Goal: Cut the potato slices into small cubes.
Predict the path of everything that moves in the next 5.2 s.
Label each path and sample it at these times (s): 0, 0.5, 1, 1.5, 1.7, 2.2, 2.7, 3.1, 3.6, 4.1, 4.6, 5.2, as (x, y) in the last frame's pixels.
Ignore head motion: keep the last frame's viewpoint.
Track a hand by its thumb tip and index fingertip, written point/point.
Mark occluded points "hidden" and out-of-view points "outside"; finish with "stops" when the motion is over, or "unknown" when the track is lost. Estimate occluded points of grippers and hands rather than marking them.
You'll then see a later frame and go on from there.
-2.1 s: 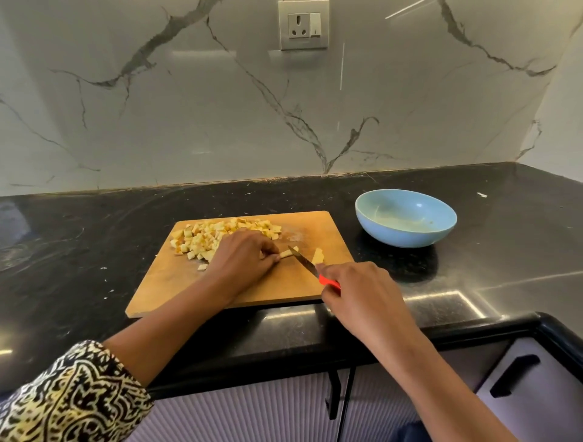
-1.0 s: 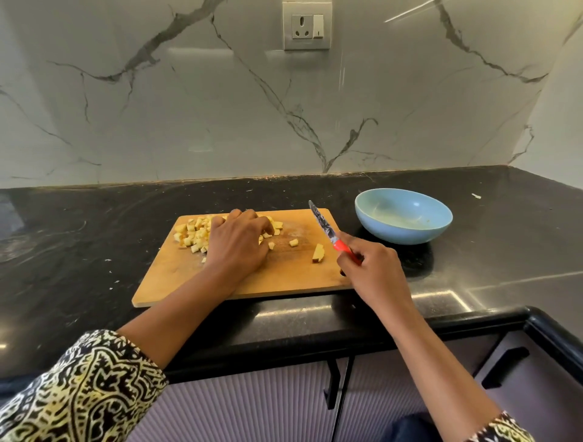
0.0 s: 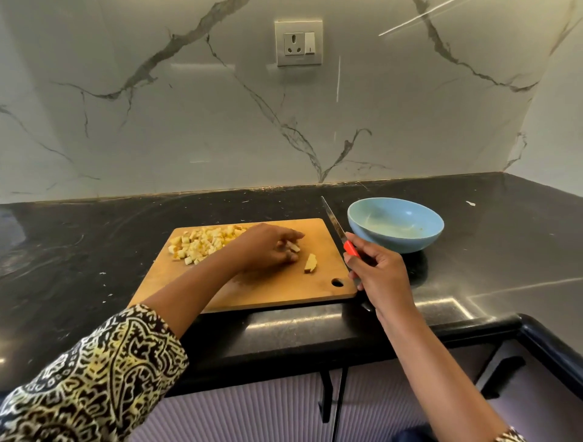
red-handled knife: (346, 242) (344, 243) (346, 245) (348, 245) (349, 244) (323, 272) (316, 282) (304, 280) (294, 287) (317, 267) (324, 267) (352, 263)
pile of potato cubes: (211, 242) (211, 242) (227, 251) (211, 247) stops
potato strip: (310, 263) (310, 263) (310, 263) (313, 255) (315, 239) (281, 266) (280, 267) (279, 267) (277, 266) hidden hidden hidden
potato strip: (313, 262) (313, 262) (313, 262) (316, 253) (314, 248) stops
left hand: (295, 252)/(304, 233) (260, 233)/(262, 228) (258, 262)/(265, 239) (320, 250)/(318, 243) (318, 235)/(318, 228) (281, 267)/(280, 253) (278, 264)/(277, 259) (278, 263)/(276, 260) (278, 261)/(274, 258) (260, 240)/(259, 225) (243, 230)/(245, 225) (308, 247)/(305, 241)
right hand: (344, 254)/(346, 231) (343, 254)/(345, 234) (343, 255)/(345, 233) (347, 256)/(349, 234) (348, 255)/(350, 234) (326, 276)/(316, 250) (313, 283)/(301, 259) (302, 283)/(292, 264) (292, 286)/(284, 272) (319, 271)/(306, 245) (325, 272)/(317, 244) (352, 268)/(346, 239)

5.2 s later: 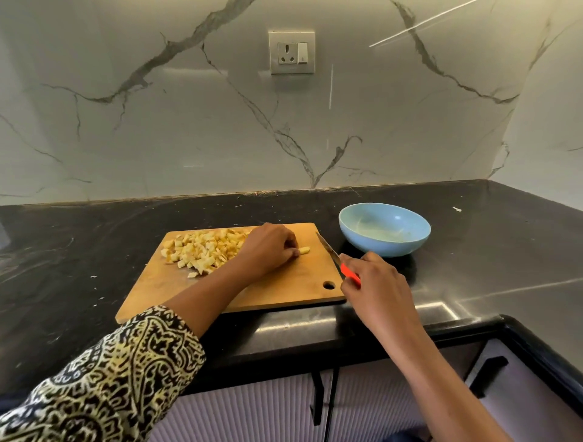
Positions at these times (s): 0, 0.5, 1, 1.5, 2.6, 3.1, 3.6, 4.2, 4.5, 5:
red-handled knife: (343, 265) (309, 277) (298, 271) (296, 276) (316, 252) (323, 252) (328, 254) stops
potato strip: (302, 251) (281, 259) (282, 259) (281, 259) (281, 259) (282, 258) (283, 257) hidden hidden hidden
left hand: (300, 250)/(297, 244) (275, 257)/(275, 249) (273, 256)/(274, 250) (274, 257)/(273, 252) (279, 257)/(276, 243) (281, 253)/(283, 241) (282, 257)/(281, 250) (210, 223)/(225, 211) (272, 246)/(280, 237) (259, 241)/(265, 240)
right hand: (343, 270)/(336, 242) (311, 275)/(298, 254) (305, 272)/(292, 259) (298, 275)/(285, 253) (318, 256)/(314, 239) (324, 256)/(321, 239) (326, 255)/(324, 239) stops

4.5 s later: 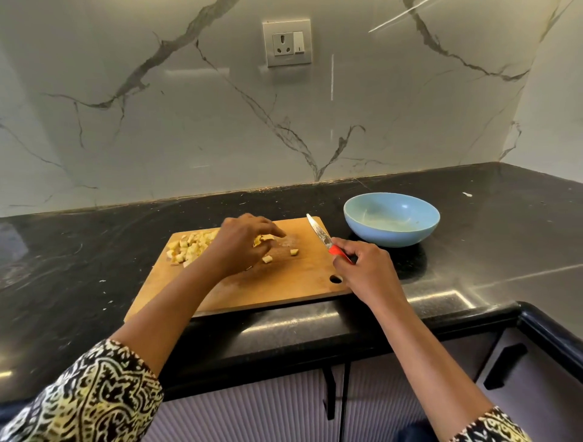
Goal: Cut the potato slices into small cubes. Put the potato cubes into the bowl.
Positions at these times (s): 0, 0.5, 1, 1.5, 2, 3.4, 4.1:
red-handled knife: (332, 247) (332, 248) (313, 255) (287, 239) (288, 236) (365, 272) (365, 272)
light blue bowl: (392, 220) (392, 220) (392, 220) (392, 220) (392, 220) (343, 208) (324, 231)
left hand: (276, 242)/(285, 233) (264, 238)/(269, 237) (181, 225)/(183, 217) (195, 231)/(196, 230) (149, 205)/(179, 216) (194, 223)/(199, 227) (193, 222)/(196, 226)
right hand: (332, 252)/(332, 234) (332, 250)/(331, 233) (312, 254)/(308, 244) (289, 242)/(281, 224) (289, 237)/(288, 227) (331, 238)/(329, 225) (254, 263)/(257, 238)

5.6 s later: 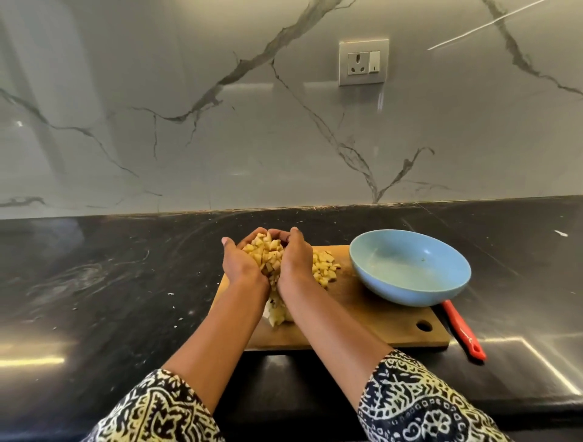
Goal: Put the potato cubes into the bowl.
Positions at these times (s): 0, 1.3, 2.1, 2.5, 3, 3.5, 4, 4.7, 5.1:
pile of potato cubes: (269, 255) (404, 271) (404, 271) (404, 271) (404, 271) (402, 272) (399, 272) (394, 270) (394, 270)
left hand: (228, 237)/(267, 232) (342, 187)/(395, 193) (314, 191)/(352, 175) (379, 214)/(374, 188) (343, 214)/(356, 231) (350, 266)/(367, 252) (351, 265)/(366, 247) (260, 216)/(269, 231) (284, 226)/(290, 242)
right hand: (292, 232)/(264, 235) (479, 188)/(423, 192) (483, 187)/(427, 187) (475, 187)/(432, 187) (463, 232)/(440, 233) (449, 241)/(435, 237) (448, 242)/(435, 236) (303, 270)/(300, 242) (300, 242)/(314, 244)

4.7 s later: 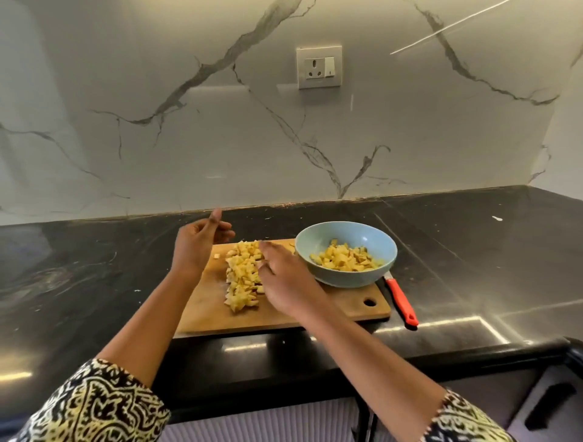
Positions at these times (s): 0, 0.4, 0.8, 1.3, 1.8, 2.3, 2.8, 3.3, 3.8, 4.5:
pile of potato cubes: (345, 258) (345, 258) (345, 258) (246, 256) (255, 227) (340, 236) (340, 252) stops
left hand: (220, 212)/(231, 226) (246, 221)/(255, 237) (224, 223)/(250, 244) (204, 240)/(245, 236) (209, 220)/(250, 206) (287, 182)/(332, 186) (281, 179)/(309, 182) (326, 212)/(329, 204) (272, 204)/(284, 213) (208, 249)/(210, 247)
right hand: (259, 258)/(258, 234) (262, 236)/(277, 237) (264, 235)/(262, 254) (266, 234)/(244, 245) (278, 208)/(254, 210) (366, 183)/(341, 186) (395, 178)/(358, 186) (386, 217)/(353, 196) (371, 213)/(380, 194) (223, 269)/(226, 244)

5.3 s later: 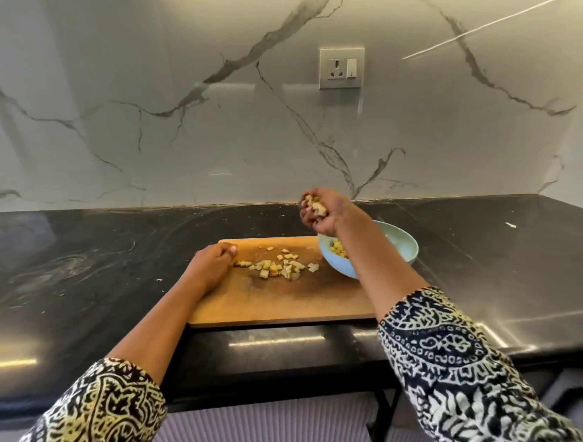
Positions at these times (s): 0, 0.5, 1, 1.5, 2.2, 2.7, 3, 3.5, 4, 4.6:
left hand: (234, 246)/(230, 247) (227, 255)/(233, 248) (223, 255)/(225, 246) (213, 252)/(221, 243) (223, 254)/(228, 244) (224, 254)/(228, 245) (224, 254)/(228, 245) (224, 255)/(228, 246) (215, 252)/(222, 242) (235, 255)/(237, 244)
right hand: (304, 196)/(304, 198) (353, 203)/(345, 208) (273, 267)/(285, 244) (229, 267)/(241, 250) (257, 264)/(257, 257) (277, 208)/(270, 212) (343, 192)/(335, 196) (349, 218)/(346, 216) (292, 228)/(276, 228) (272, 260)/(271, 260)

